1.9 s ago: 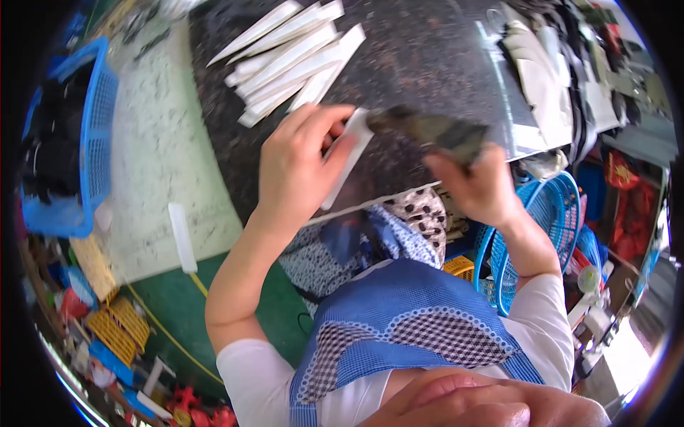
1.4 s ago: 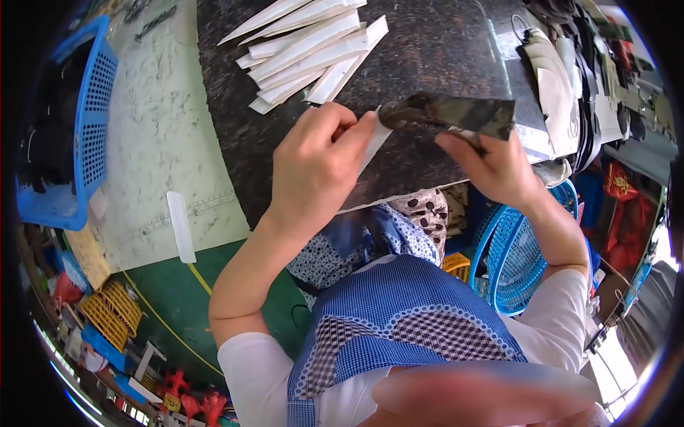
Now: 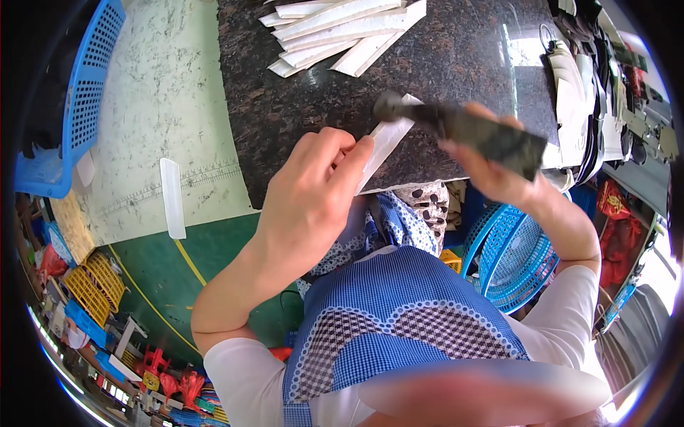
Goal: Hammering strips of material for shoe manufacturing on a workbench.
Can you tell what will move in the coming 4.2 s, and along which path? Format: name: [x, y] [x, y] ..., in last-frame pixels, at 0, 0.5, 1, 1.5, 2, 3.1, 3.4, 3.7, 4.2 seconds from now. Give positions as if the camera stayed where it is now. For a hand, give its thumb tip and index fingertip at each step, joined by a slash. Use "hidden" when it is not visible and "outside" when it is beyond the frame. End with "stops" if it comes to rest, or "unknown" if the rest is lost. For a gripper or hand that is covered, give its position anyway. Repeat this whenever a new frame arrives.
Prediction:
cobbler's hammer: [462, 130] [438, 172] [425, 173] [421, 183] [461, 149] [470, 125] [463, 123] [468, 103] [470, 119]
white material strip: [385, 141] [385, 137] [383, 135] [380, 135] [378, 141] [372, 117] [369, 128] [373, 128] [368, 138]
left hand: [356, 174]/[368, 146] [349, 183]/[353, 164] [339, 185]/[337, 176] [347, 184]/[334, 183] [351, 197]/[339, 196] [386, 121]/[388, 96] [372, 120]/[374, 99] [363, 131]/[383, 110] [354, 149]/[365, 133]
right hand: [445, 156]/[451, 140] [431, 172]/[437, 156] [417, 178]/[426, 163] [413, 188]/[423, 171] [442, 162]/[445, 147] [458, 143]/[460, 119] [452, 143]/[454, 124] [455, 130]/[462, 111] [449, 146]/[449, 128]

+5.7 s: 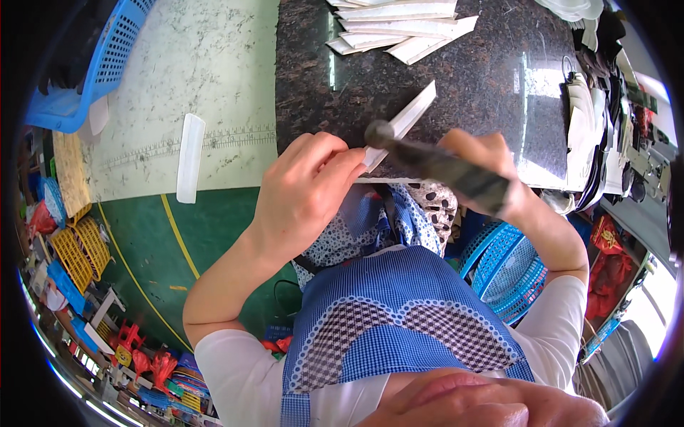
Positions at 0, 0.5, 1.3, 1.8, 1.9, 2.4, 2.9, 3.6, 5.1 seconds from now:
cobbler's hammer: [440, 167] [427, 172] [417, 95] outside [498, 28] [489, 89] [495, 82] [497, 118] [466, 163]
white material strip: [401, 125] [397, 121] [386, 127] hidden hidden hidden hidden hidden hidden
white material strip: [190, 158] [190, 158] [190, 158] [195, 142] [203, 138] [219, 160] [382, 136] [414, 126] [416, 136]
left hand: [356, 168]/[360, 154] [349, 170]/[348, 166] [372, 181]/[375, 165] [208, 142]/[191, 139] [207, 140]/[190, 134] [211, 126]/[200, 115] [331, 148]/[297, 113] [415, 117]/[424, 88] [391, 150]/[403, 133]
right hand: [438, 167]/[446, 151] [426, 171]/[435, 157] [406, 121]/[403, 99] [459, 42]/[462, 20] [457, 77]/[462, 54] [448, 136]/[453, 111] [423, 135]/[456, 115] [488, 147]/[497, 142] [472, 163]/[473, 148]

